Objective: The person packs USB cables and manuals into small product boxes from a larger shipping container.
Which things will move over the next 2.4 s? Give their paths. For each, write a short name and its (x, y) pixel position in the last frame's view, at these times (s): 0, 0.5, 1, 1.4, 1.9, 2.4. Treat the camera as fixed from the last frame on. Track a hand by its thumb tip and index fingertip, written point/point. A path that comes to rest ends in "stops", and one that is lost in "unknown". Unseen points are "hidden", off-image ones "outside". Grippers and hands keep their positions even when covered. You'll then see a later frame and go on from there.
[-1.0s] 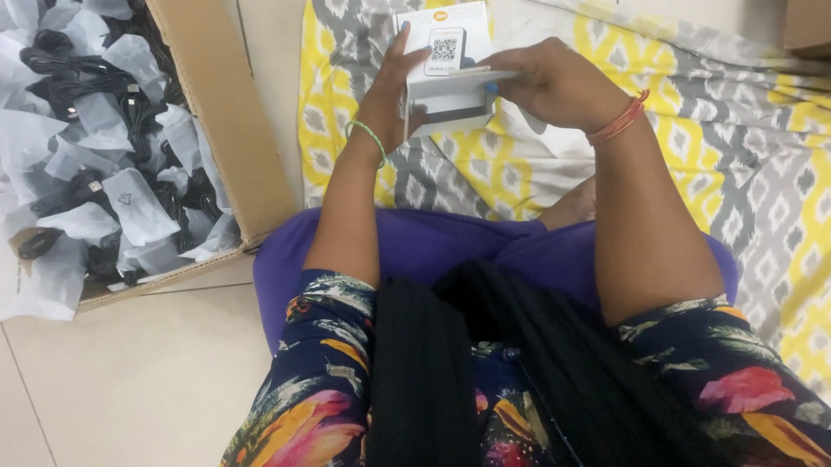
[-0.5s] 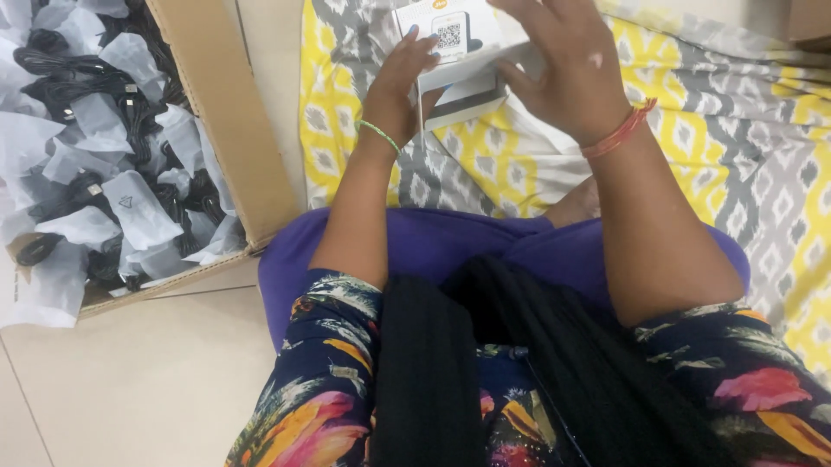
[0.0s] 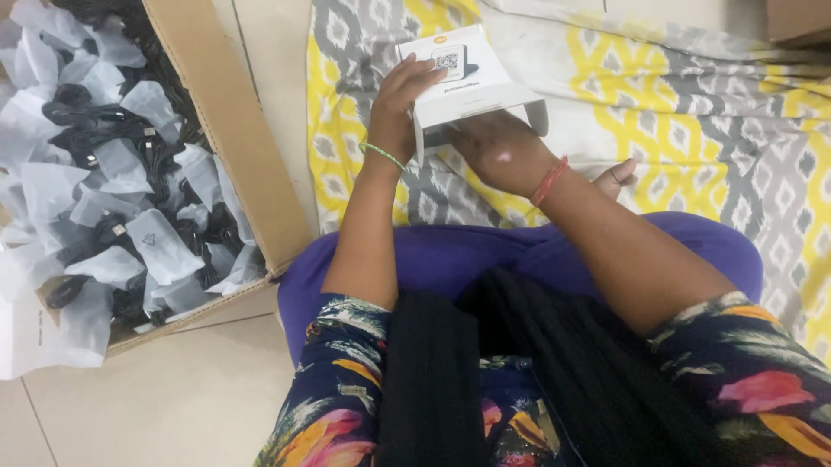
small white product box: (461, 86) (469, 82) stops
left hand: (437, 101)/(443, 72) (443, 84)/(446, 57) (442, 79)/(442, 43) (438, 67)/(437, 40) (438, 62)/(437, 42) (440, 70)/(430, 46)
right hand: (460, 149)/(451, 137) (469, 122)/(455, 99) (453, 97)/(449, 91) (440, 122)/(431, 80) (440, 102)/(441, 80) (462, 110)/(461, 85)

